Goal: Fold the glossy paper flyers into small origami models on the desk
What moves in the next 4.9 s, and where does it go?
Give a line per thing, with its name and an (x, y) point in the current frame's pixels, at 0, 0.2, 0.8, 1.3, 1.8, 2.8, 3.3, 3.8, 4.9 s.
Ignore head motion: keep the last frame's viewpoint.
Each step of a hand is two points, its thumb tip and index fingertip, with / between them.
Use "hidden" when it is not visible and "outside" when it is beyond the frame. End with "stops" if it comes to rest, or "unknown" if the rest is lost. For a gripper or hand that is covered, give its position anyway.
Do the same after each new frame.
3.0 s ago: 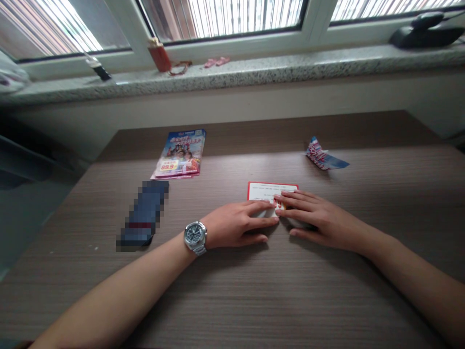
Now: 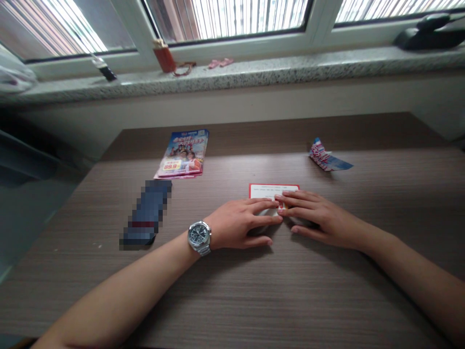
right hand: (295, 229)/(280, 216) (295, 228)/(279, 216) (297, 227)/(280, 217) (315, 202)/(303, 196) (299, 226)/(282, 215) (310, 206)/(294, 198) (310, 205)/(294, 196) (299, 225)/(281, 208) (297, 230)/(280, 218)

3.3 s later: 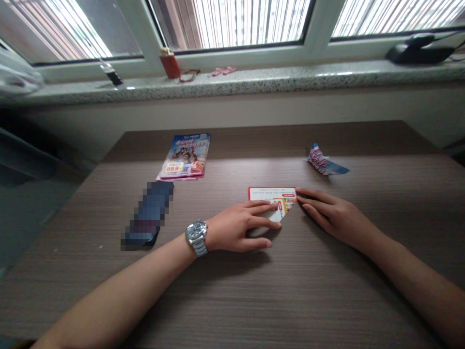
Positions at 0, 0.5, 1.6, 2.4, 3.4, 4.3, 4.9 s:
left hand: (271, 248)/(283, 229) (272, 254)/(284, 230) (265, 229)/(277, 220) (266, 225)/(268, 220) (259, 224)/(270, 219) (267, 210)/(270, 202) (269, 207)/(267, 201)
right hand: (309, 208)/(293, 198) (298, 227)/(281, 210) (297, 232)/(280, 220) (295, 236)/(278, 222) (294, 237)/(277, 224) (288, 240)/(269, 227) (286, 241)/(268, 226)

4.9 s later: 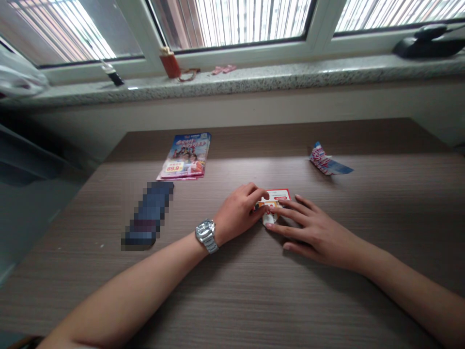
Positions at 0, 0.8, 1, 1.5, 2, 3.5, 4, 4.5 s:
left hand: (270, 208)/(268, 201) (264, 207)/(260, 205) (262, 206)/(260, 205) (262, 205)/(260, 204) (262, 204)/(264, 199) (270, 234)/(281, 212) (268, 236)/(279, 217) (268, 236)/(278, 215)
right hand: (287, 242)/(268, 227) (289, 242)/(271, 228) (289, 242)/(270, 228) (288, 242)/(270, 228) (288, 241)/(269, 227) (297, 238)/(276, 225) stops

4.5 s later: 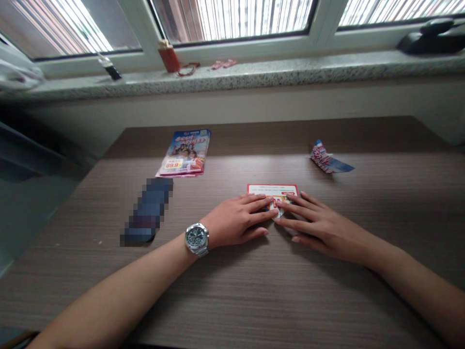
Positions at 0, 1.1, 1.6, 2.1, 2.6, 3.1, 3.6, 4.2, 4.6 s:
left hand: (268, 233)/(278, 213) (268, 234)/(279, 213) (267, 236)/(280, 212) (268, 231)/(281, 210) (263, 222)/(276, 202) (249, 207)/(258, 189) (269, 230)/(279, 205) (283, 243)/(286, 211) (283, 243)/(289, 216)
right hand: (296, 237)/(277, 222) (293, 237)/(275, 222) (293, 239)/(275, 222) (295, 235)/(277, 219) (294, 233)/(277, 216) (295, 233)/(278, 217) (293, 235)/(277, 216) (294, 212)/(292, 212) (291, 208)/(293, 209)

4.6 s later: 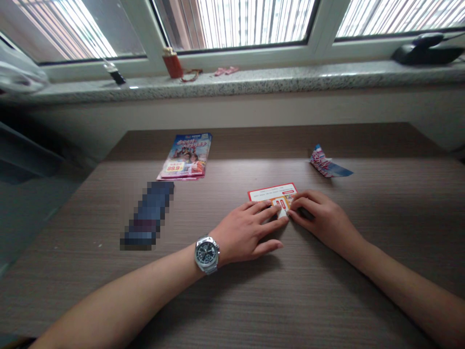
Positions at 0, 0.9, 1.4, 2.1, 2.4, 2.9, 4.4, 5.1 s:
red-bordered folded paper flyer: (276, 201) (275, 201) (277, 200) (276, 198) (276, 198) (277, 199) (276, 200) (276, 210)
left hand: (284, 247)/(289, 220) (281, 246)/(288, 221) (276, 242)/(288, 219) (266, 233)/(277, 214) (262, 221)/(274, 211) (254, 206)/(261, 197) (267, 226)/(276, 210) (270, 218)/(272, 212)
right hand: (292, 212)/(294, 213) (300, 190)/(303, 195) (294, 214)/(283, 208) (293, 231)/(277, 220) (292, 231)/(275, 222) (292, 232)/(277, 222) (294, 220)/(280, 214) (286, 214)/(280, 199)

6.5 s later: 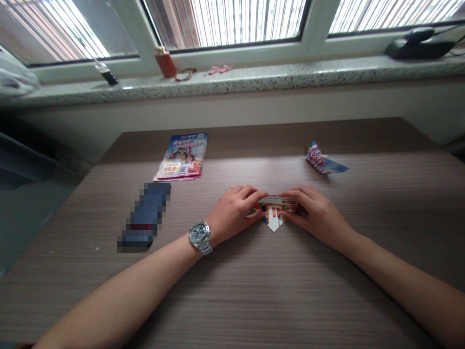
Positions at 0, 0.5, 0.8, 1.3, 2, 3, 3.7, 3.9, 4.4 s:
left hand: (263, 212)/(267, 196) (264, 214)/(268, 192) (264, 213)/(267, 197) (266, 215)/(270, 196) (266, 221)/(271, 209) (266, 216)/(270, 208) (266, 217)/(274, 210) stops
right hand: (283, 212)/(281, 199) (283, 212)/(277, 194) (284, 212)/(279, 199) (284, 213)/(278, 195) (284, 215)/(277, 209) (287, 219)/(273, 208) (288, 223)/(273, 210) (284, 219)/(272, 203) (281, 222)/(270, 203)

